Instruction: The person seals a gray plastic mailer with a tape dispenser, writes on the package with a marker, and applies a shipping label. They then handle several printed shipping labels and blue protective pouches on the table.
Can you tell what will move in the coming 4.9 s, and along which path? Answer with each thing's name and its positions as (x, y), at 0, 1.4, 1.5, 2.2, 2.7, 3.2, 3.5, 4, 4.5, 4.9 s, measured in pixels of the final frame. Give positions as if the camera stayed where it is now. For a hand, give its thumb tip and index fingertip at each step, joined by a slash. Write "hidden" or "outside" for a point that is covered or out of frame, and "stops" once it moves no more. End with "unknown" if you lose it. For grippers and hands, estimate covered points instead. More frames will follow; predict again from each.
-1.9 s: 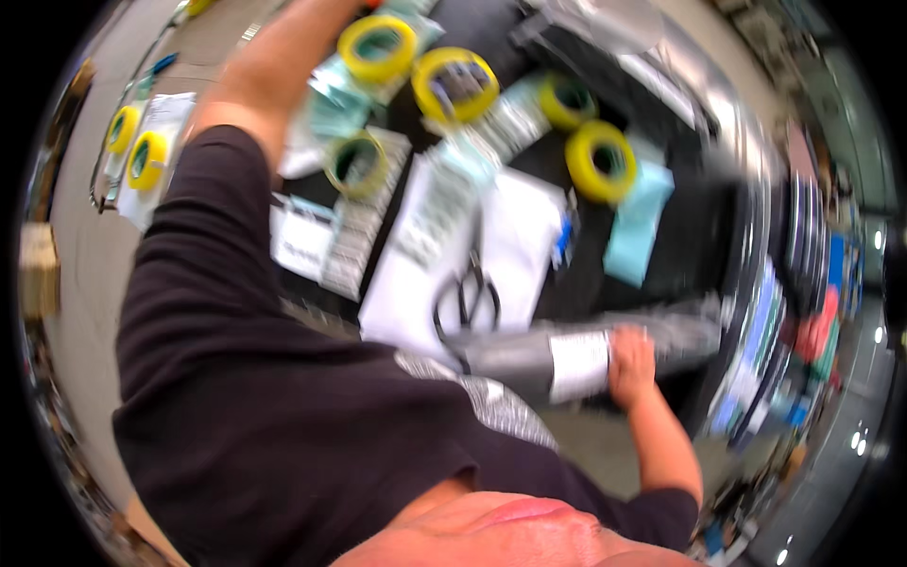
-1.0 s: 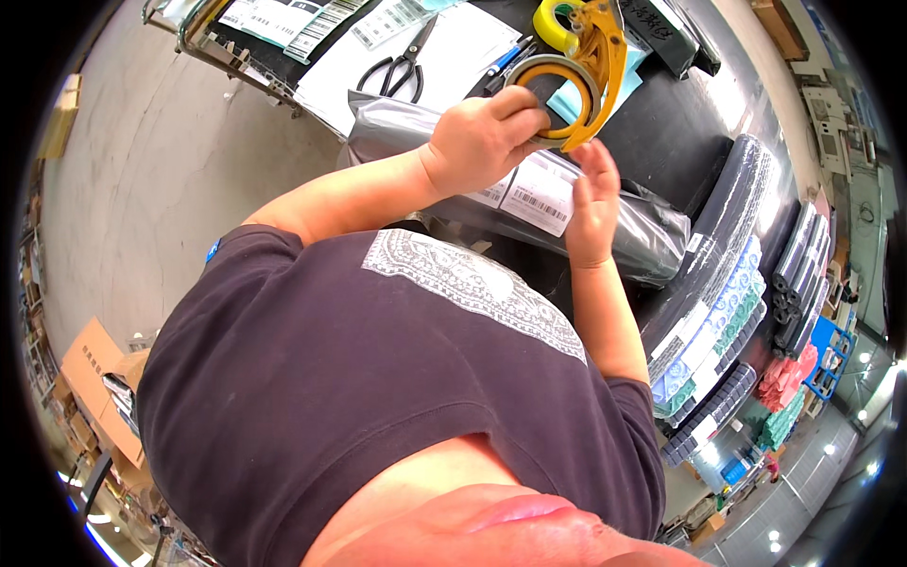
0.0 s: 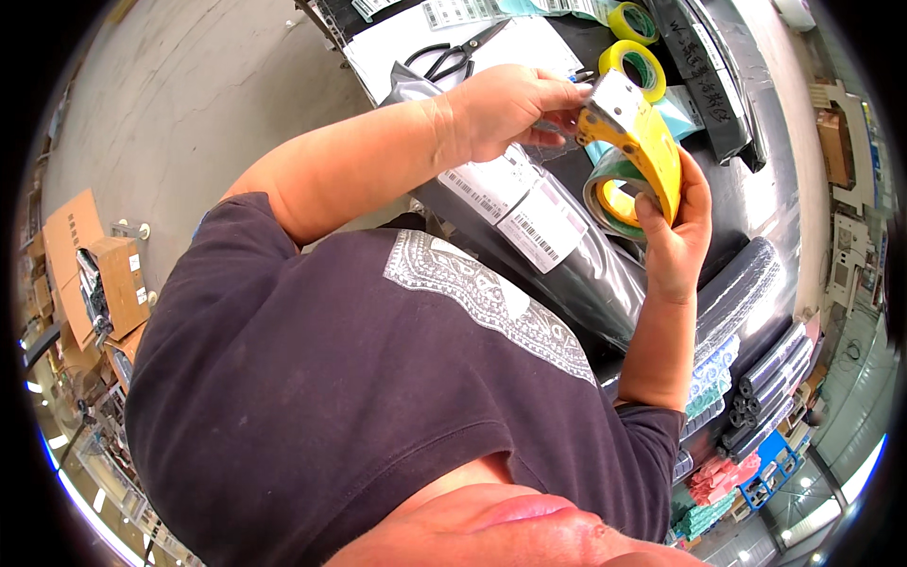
gray plastic mailer package: (524, 215) (524, 217) (520, 216) (524, 218) (517, 196) (524, 209) (536, 215) (534, 207) stops
yellow tape dispenser: (631, 153) (582, 213) (584, 211) (638, 279) (640, 267) (622, 257) (632, 263) (637, 235) (629, 216) (720, 228)
left hand: (581, 82)/(587, 109) (500, 215)/(513, 165) (497, 213)/(511, 163) (499, 207)/(515, 160) (537, 275)/(577, 214) (547, 286)/(595, 247) (557, 290)/(609, 255) (579, 270)/(611, 250) (571, 267)/(611, 248) (560, 296)/(605, 243)
right hand: (635, 197)/(670, 149) (592, 249)/(605, 204) (599, 253)/(611, 207) (653, 312)/(661, 271) (656, 300)/(651, 257) (638, 276)/(636, 254) (634, 262)/(641, 251) (623, 233)/(635, 225) (617, 206)/(630, 199) (706, 206)/(722, 222)

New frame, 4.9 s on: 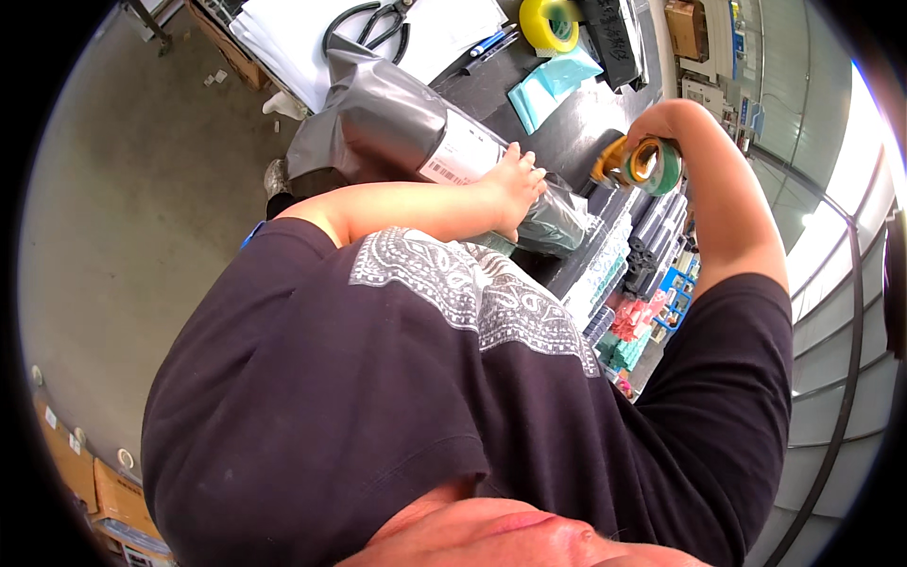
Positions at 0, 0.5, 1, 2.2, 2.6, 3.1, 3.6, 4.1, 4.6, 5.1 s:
gray plastic mailer package: (453, 153) (443, 147) (469, 167) (489, 185) (489, 185) (489, 185) (496, 190) (472, 171) (454, 146) (491, 135)
yellow tape dispenser: (638, 163) (582, 204) (575, 197) (525, 249) (544, 228) (531, 221) (564, 248) (561, 245) (556, 220) (598, 239)
left hand: (513, 236)/(538, 181) (518, 234)/(531, 192) (477, 177)/(483, 127) (471, 206)/(458, 215) (406, 115)/(386, 125) (440, 136)/(458, 97) (468, 160)/(462, 113) (500, 236)/(529, 199) (520, 211)/(548, 185) (547, 207)/(564, 188)
right hand: (627, 148)/(637, 156) (598, 220)/(585, 199) (584, 215)/(572, 202) (532, 273)/(556, 255) (546, 249)/(567, 228) (536, 242)/(552, 218) (567, 266)/(581, 246) (568, 269)/(570, 240) (557, 248)/(569, 218) (611, 273)/(614, 227)

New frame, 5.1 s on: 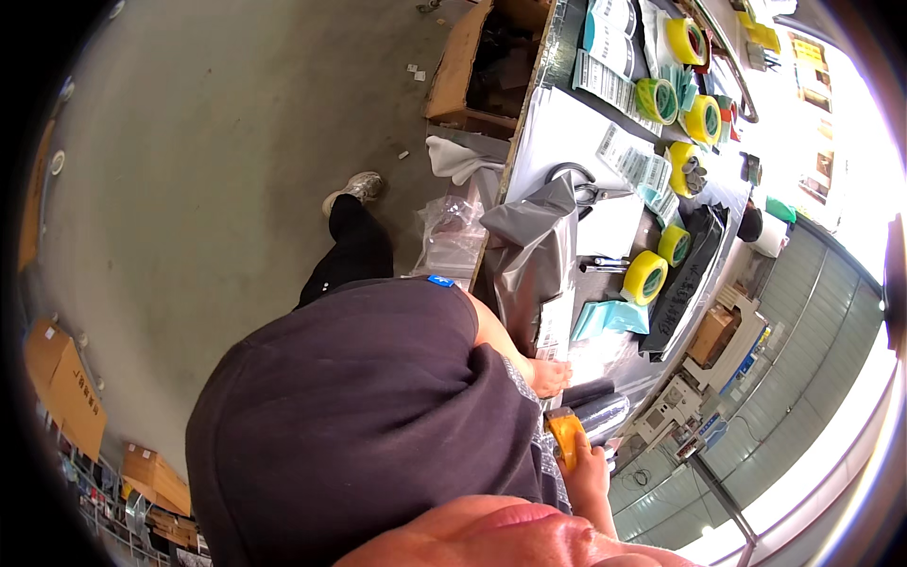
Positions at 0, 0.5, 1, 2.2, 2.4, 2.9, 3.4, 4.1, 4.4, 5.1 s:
gray plastic mailer package: (546, 315) (555, 317) (558, 315) (541, 336) (541, 336) (541, 336) (541, 336) (537, 323) (541, 301) (539, 304)
yellow tape dispenser: (564, 434) (580, 422) (592, 465) (550, 397) (552, 402) (522, 400) (524, 383) (531, 417) (541, 411) (572, 429)
left hand: (538, 391)/(559, 387) (538, 400)/(557, 399) (542, 401)/(554, 395) (594, 361)/(560, 362) (572, 367)/(553, 367) (524, 267)/(509, 264) (542, 298)/(568, 275) (541, 366)/(569, 340) (545, 373)/(570, 344) (544, 388)/(575, 352)
right hand: (558, 462)/(580, 433) (569, 412)/(580, 409) (570, 452)/(568, 460) (550, 416)/(565, 386) (528, 412)/(564, 401) (512, 419)/(536, 410) (510, 403)/(534, 392) (519, 441)/(541, 421) (529, 433)/(550, 410) (586, 417)/(583, 421)

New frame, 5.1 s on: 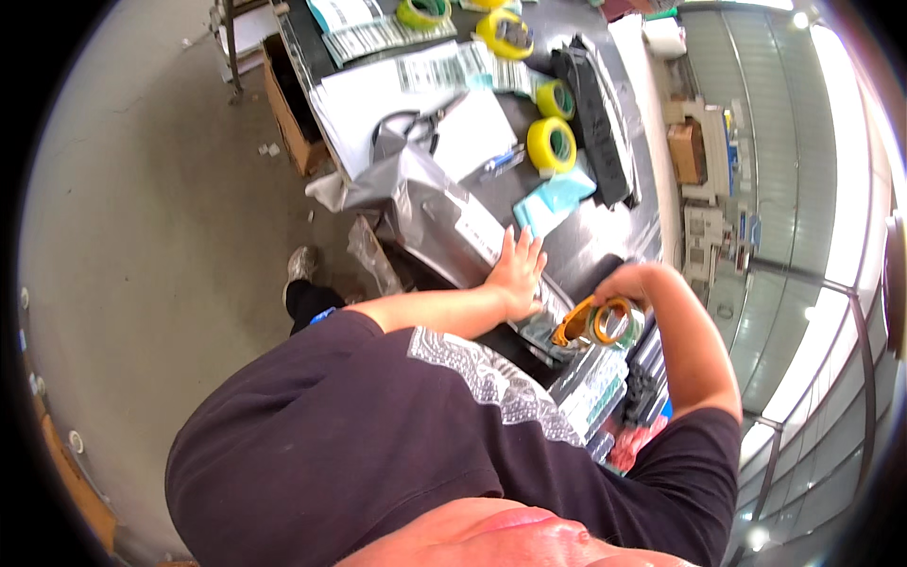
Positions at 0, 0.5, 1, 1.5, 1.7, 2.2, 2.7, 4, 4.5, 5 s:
gray plastic mailer package: (475, 241) (469, 245) (489, 261) (477, 259) (473, 262) (470, 273) (467, 275) (478, 253) (469, 244) (473, 235)
yellow tape dispenser: (595, 322) (584, 263) (594, 259) stops
left hand: (540, 306)/(541, 254) (529, 306)/(539, 266) (489, 239)/(493, 208) (413, 247)/(421, 189) (410, 251)/(418, 195) (394, 256)/(408, 207) (394, 255)/(409, 207) (368, 184)/(336, 158) (366, 184)/(347, 199) (379, 180)/(360, 187)
right hand: (595, 302)/(600, 307) (593, 268)/(586, 257) (577, 253)/(591, 250) (469, 295)/(501, 260) (466, 297)/(499, 264) (484, 321)/(532, 286) (484, 323)/(529, 287) (558, 327)/(575, 332) (560, 327)/(567, 323) (563, 328)/(561, 321)

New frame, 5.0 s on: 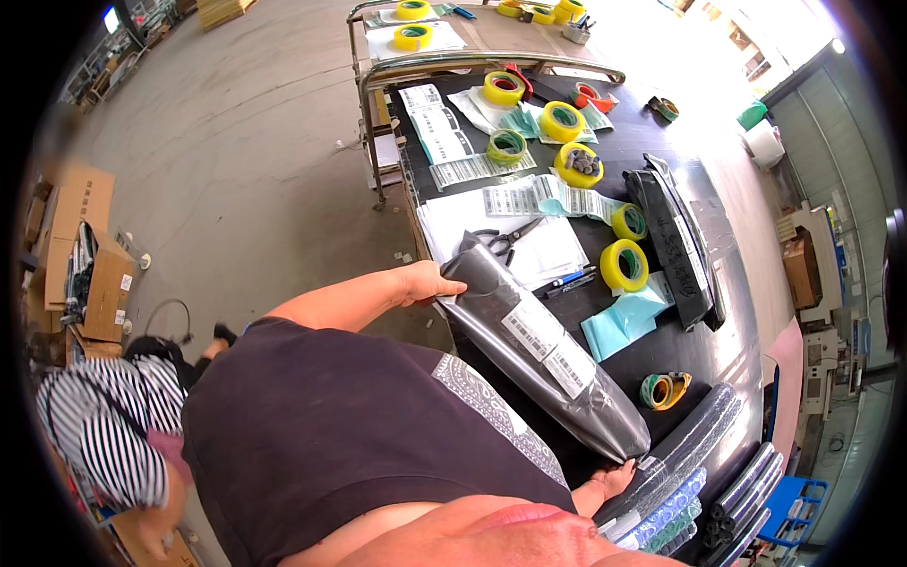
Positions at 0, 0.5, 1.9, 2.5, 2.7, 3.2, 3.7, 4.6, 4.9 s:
gray plastic mailer package: (546, 352) (534, 372) (540, 377) (540, 377) (540, 377) (546, 358) (537, 366) (550, 348) (551, 343)
black marker: (570, 285) (570, 285) (543, 370) (556, 400) (626, 486) (591, 386) (575, 408) (523, 363) (527, 354)
black marker cap: hidden hidden hidden hidden hidden hidden (465, 331) (518, 280) (522, 276)
left hand: (466, 288)/(453, 292) (442, 310)/(440, 307) (518, 322)/(544, 309) (502, 379)/(507, 364) (474, 337)/(473, 329) (497, 313)/(503, 293) (470, 323)/(466, 319) (495, 304)/(519, 277) (500, 301)/(523, 273)
right hand: (634, 463)/(635, 456) (607, 477)/(619, 472) (551, 354)/(549, 326) (554, 388)/(552, 389) (629, 486)/(627, 477) (587, 379)/(599, 373) (574, 413)/(582, 398) (521, 339)/(531, 337) (524, 330)/(532, 328)

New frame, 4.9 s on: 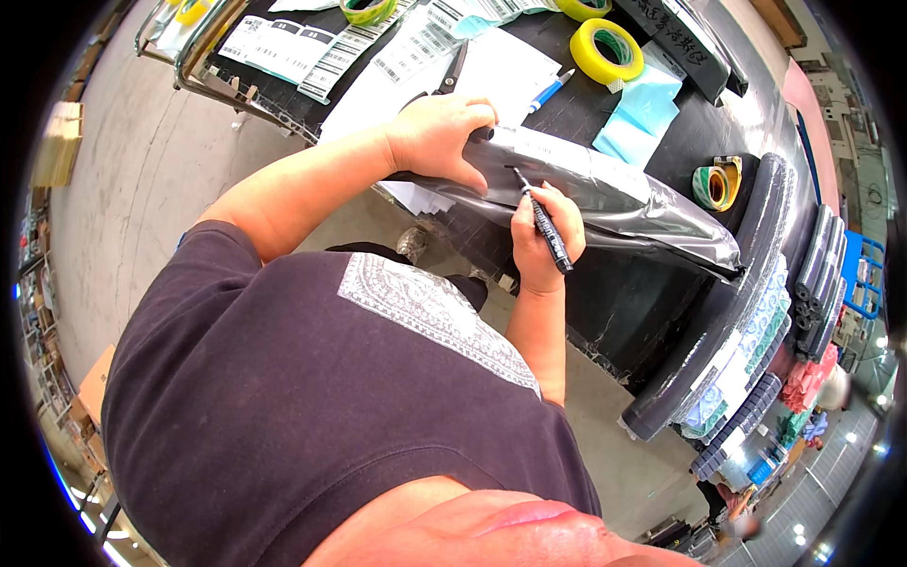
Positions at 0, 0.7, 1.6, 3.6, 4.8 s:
gray plastic mailer package: (567, 191) (566, 186) (572, 187) (583, 186) (572, 213)
black marker: (546, 225) (577, 239) (567, 235) (567, 228) (591, 282)
left hand: (475, 180)/(481, 128) (475, 177)/(478, 126) (473, 177)/(473, 128) (471, 170)/(478, 122) (457, 220)/(454, 200)
right hand: (526, 201)/(534, 196) (554, 212)/(565, 206) (552, 209)/(558, 204) (557, 211)/(562, 205) (572, 269)/(580, 261)

